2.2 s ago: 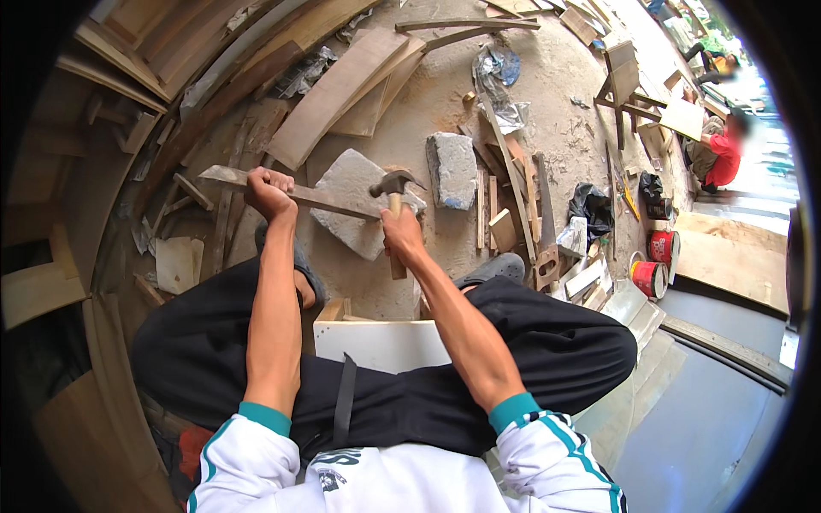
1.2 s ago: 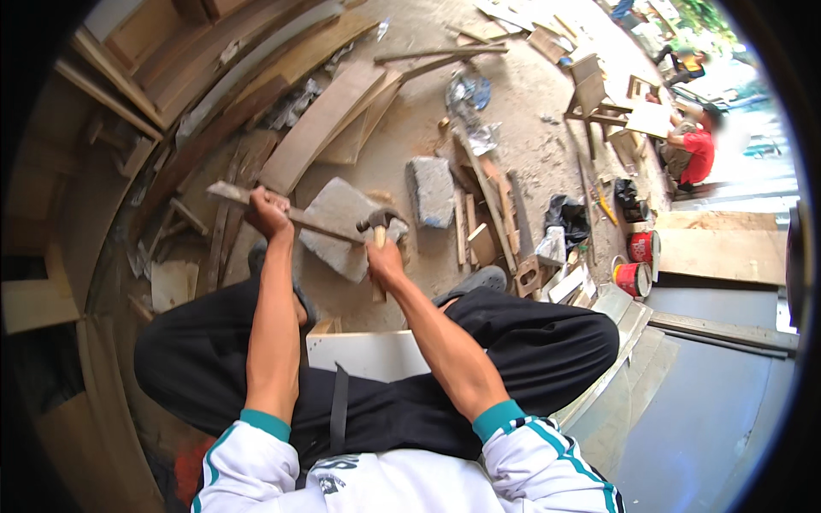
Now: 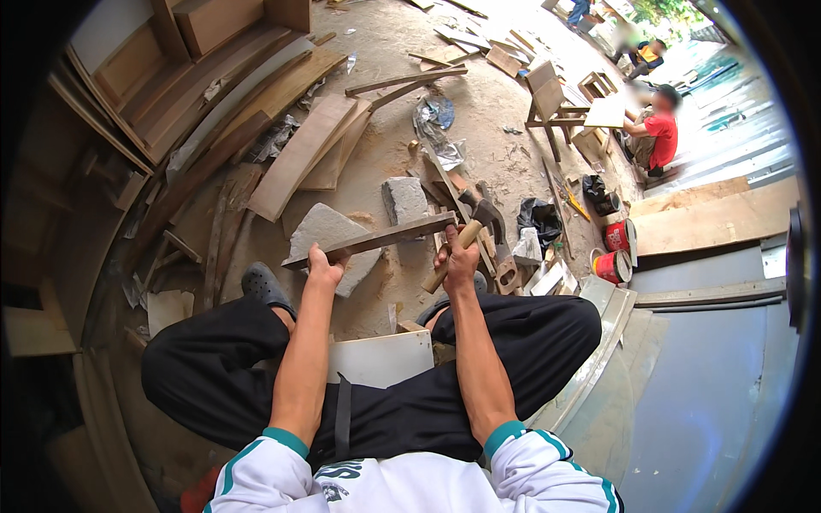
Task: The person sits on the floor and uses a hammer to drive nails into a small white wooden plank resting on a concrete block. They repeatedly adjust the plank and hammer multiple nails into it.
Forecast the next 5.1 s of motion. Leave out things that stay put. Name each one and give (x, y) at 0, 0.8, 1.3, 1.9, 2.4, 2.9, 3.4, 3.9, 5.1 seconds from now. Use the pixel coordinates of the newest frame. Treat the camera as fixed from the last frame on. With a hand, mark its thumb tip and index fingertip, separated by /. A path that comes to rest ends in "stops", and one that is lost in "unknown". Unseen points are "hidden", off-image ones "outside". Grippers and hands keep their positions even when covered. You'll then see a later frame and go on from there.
claw hammer with wooden handle: (467, 236) (430, 239) (396, 263) (398, 240) (402, 223) (403, 242) (397, 242) (400, 235) (407, 251)
narrow brown wooden strip: (372, 240) (358, 247) (355, 248) (344, 243) (344, 227) (355, 238) (356, 247) (358, 247) (375, 217)
left hand: (315, 244)/(328, 240) (303, 275)/(310, 284) (336, 277)/(337, 258) (335, 281)/(340, 261) (323, 269)/(333, 248) (323, 267)/(337, 250) (327, 279)/(334, 247) (329, 265)/(334, 245) (418, 254)/(414, 250)
right hand: (454, 226)/(457, 229) (418, 237)/(423, 242) (392, 259)/(391, 269) (405, 231)/(404, 243) (410, 214)/(407, 228) (411, 237)/(412, 245) (415, 231)/(418, 235) (417, 232)/(422, 235) (414, 243)/(423, 249)

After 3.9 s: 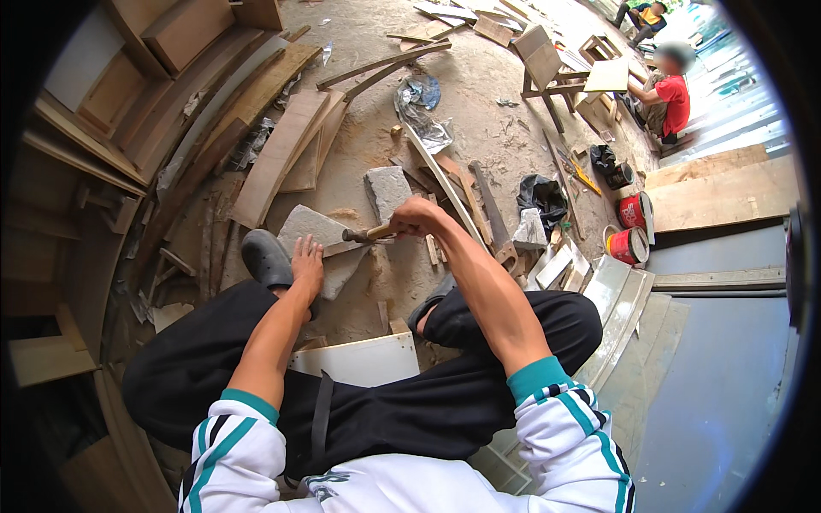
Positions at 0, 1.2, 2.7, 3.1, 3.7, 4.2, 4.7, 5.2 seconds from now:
claw hammer with wooden handle: (377, 232) (390, 247) (384, 244) (377, 244) (363, 239) (348, 234) (325, 229) (323, 234)
left hand: (316, 267)/(320, 245) (404, 249)/(400, 245) (393, 249)/(386, 247) (390, 241)/(385, 238) (378, 239)/(374, 239) (362, 226)/(357, 234) (332, 220)/(329, 233) (327, 217)/(322, 234)
right hand: (396, 227)/(401, 231) (393, 240)/(404, 245) (433, 190)/(418, 176) (422, 191)/(411, 176) (396, 186)/(395, 165) (382, 174)/(386, 151) (407, 206)/(407, 199) (374, 246)/(370, 246)

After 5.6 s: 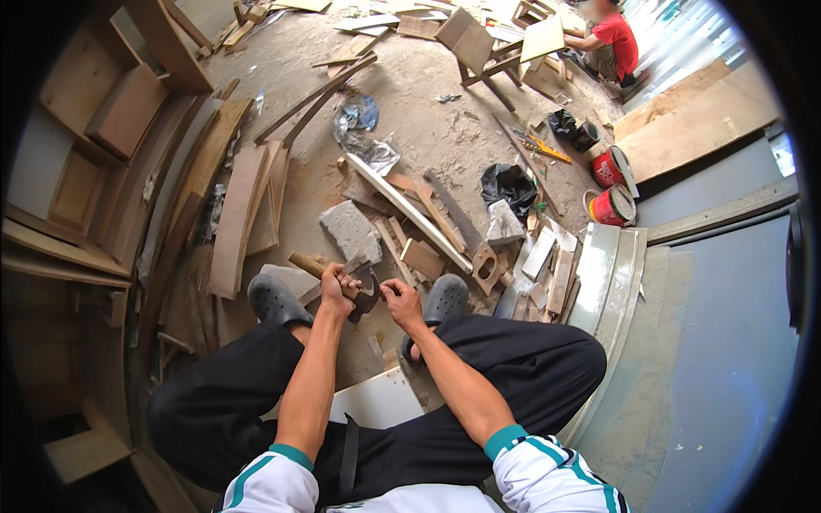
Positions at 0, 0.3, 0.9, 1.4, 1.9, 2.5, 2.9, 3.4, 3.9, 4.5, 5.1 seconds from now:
claw hammer with wooden handle: (333, 278) (367, 252) (345, 278) (331, 293) (304, 319) (364, 305) (366, 307) (358, 309) (294, 321) (297, 332) (305, 341)
narrow brown wooden strip: (321, 287) (321, 287) (321, 287) (321, 287) (321, 287) (321, 287) (314, 296) (320, 307) (243, 329) (200, 338) (206, 328)
small bent nail: (377, 283) (422, 268) hidden hidden hidden hidden hidden hidden hidden hidden hidden
left hand: (342, 262)/(337, 277) (373, 242)/(368, 253) (345, 266)/(342, 280) (337, 275)/(340, 290) (308, 299)/(315, 307) (366, 325)/(346, 296) (286, 333)/(267, 318) (299, 349)/(287, 345) (250, 375)/(243, 378) (209, 389)/(196, 389) (267, 350)/(241, 341)
right hand: (384, 287)/(383, 288) (421, 261)/(422, 259) (450, 219)/(448, 220) (365, 286)/(372, 289) (308, 301)/(320, 324) (357, 302)/(360, 293) (367, 317)/(369, 314) (353, 314)/(365, 294) (299, 330)/(302, 314) (305, 336)/(311, 330) (316, 348)/(331, 348)

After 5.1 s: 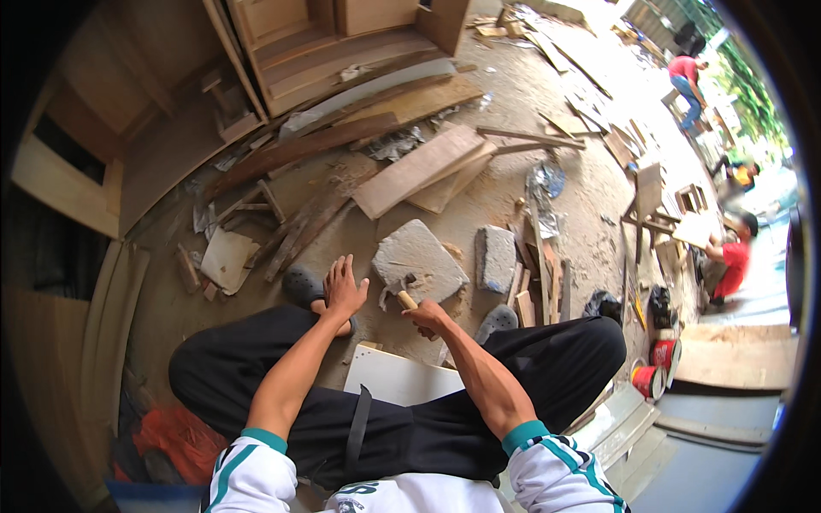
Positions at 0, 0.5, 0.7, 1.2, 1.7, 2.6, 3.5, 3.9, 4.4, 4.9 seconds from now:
claw hammer with wooden handle: (405, 300) (456, 318) (470, 330) (479, 328) (488, 320) (488, 320) (488, 320) (488, 320) (488, 320) (490, 336)
white wooden plank with nails: (540, 256) (540, 256) (540, 256) (540, 256) (543, 270) (563, 271) (567, 268) (514, 239) (430, 251) (420, 255)
left hand: (365, 280)/(348, 254) (437, 305)/(429, 282) (449, 315)/(442, 293) (450, 310)/(444, 291) (490, 313)/(489, 309) (492, 312)/(478, 324) (511, 315)/(491, 325) (478, 251)/(484, 264) (436, 263)/(427, 259) (429, 268)/(415, 267)
right hand: (405, 313)/(416, 322) (448, 332)/(451, 336) (461, 337)/(462, 341) (473, 320)/(471, 319) (524, 333)/(535, 332) (562, 329)/(567, 328) (617, 313)/(605, 319) (583, 279)/(567, 280) (509, 282)/(498, 296) (479, 336)/(480, 338)

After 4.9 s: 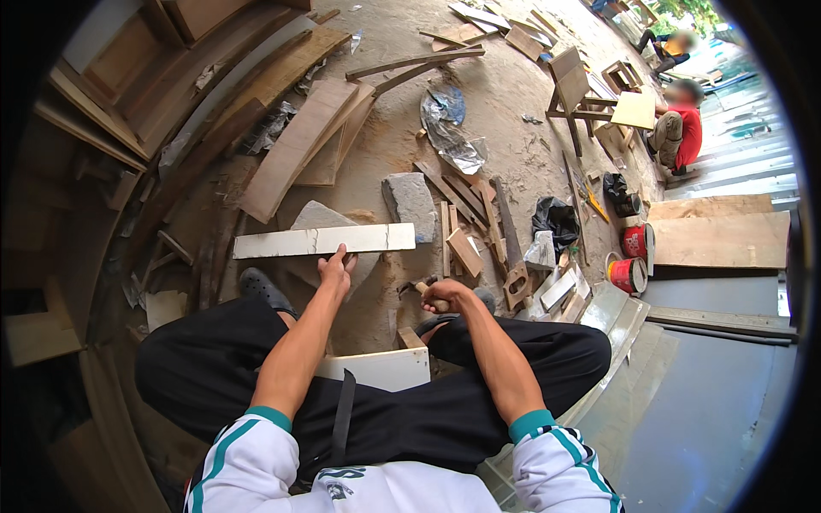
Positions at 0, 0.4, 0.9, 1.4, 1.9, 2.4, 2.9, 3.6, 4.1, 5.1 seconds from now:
claw hammer with wooden handle: (431, 295) (423, 294) (421, 294) (419, 303) (427, 275) (418, 259) (424, 271) (430, 269) (417, 258) (417, 266)
left hand: (343, 246)/(331, 249) (348, 243)/(338, 248) (365, 246)/(361, 250) (382, 252)/(374, 216) (378, 231)/(371, 221) (374, 224)/(367, 225) stops
right hand: (422, 296)/(424, 296) (419, 301)/(422, 303) (417, 301)/(420, 305) (411, 315)/(425, 310) (414, 280)/(420, 287) (407, 266)/(412, 270) (410, 274)/(411, 272) (412, 267)/(417, 266) (409, 266)/(412, 269) (409, 269)/(409, 268)

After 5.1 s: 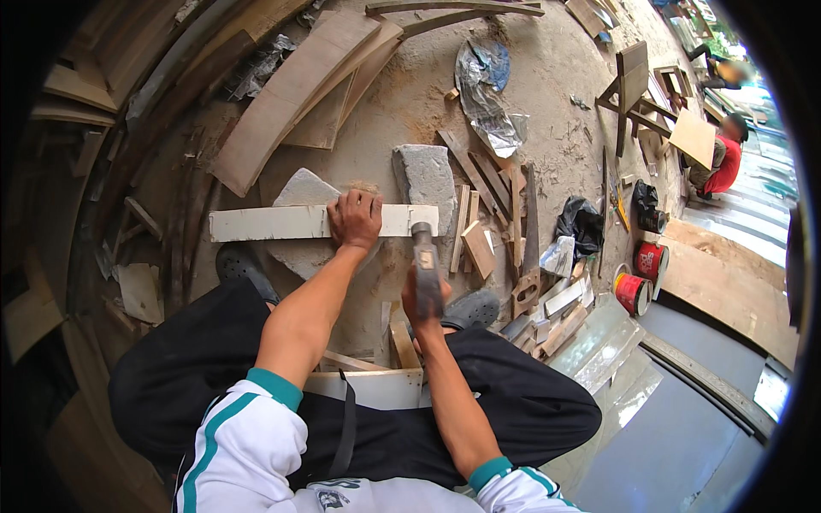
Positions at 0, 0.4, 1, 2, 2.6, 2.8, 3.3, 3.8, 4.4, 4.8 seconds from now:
claw hammer with wooden handle: (426, 277) (436, 275) (436, 254) (430, 255) (425, 259) (426, 253) (424, 257) (427, 251) (431, 254) (437, 267)
left hand: (380, 197)/(372, 199) (381, 196)/(372, 197) (379, 197)/(371, 197) (378, 193)/(372, 194) (378, 190)/(371, 192) (378, 189)/(370, 191) (381, 192)/(373, 194) (375, 182)/(367, 184) (384, 205)/(371, 186) (384, 226)/(377, 188)
right hand: (414, 270)/(414, 269) (417, 263)/(418, 267) (425, 261)/(426, 263) (418, 258)/(421, 259) (413, 254)/(417, 253) (415, 254)/(415, 256) (414, 260)/(417, 256) (415, 246)/(417, 251) (416, 253)/(419, 258) (422, 259)/(426, 272)

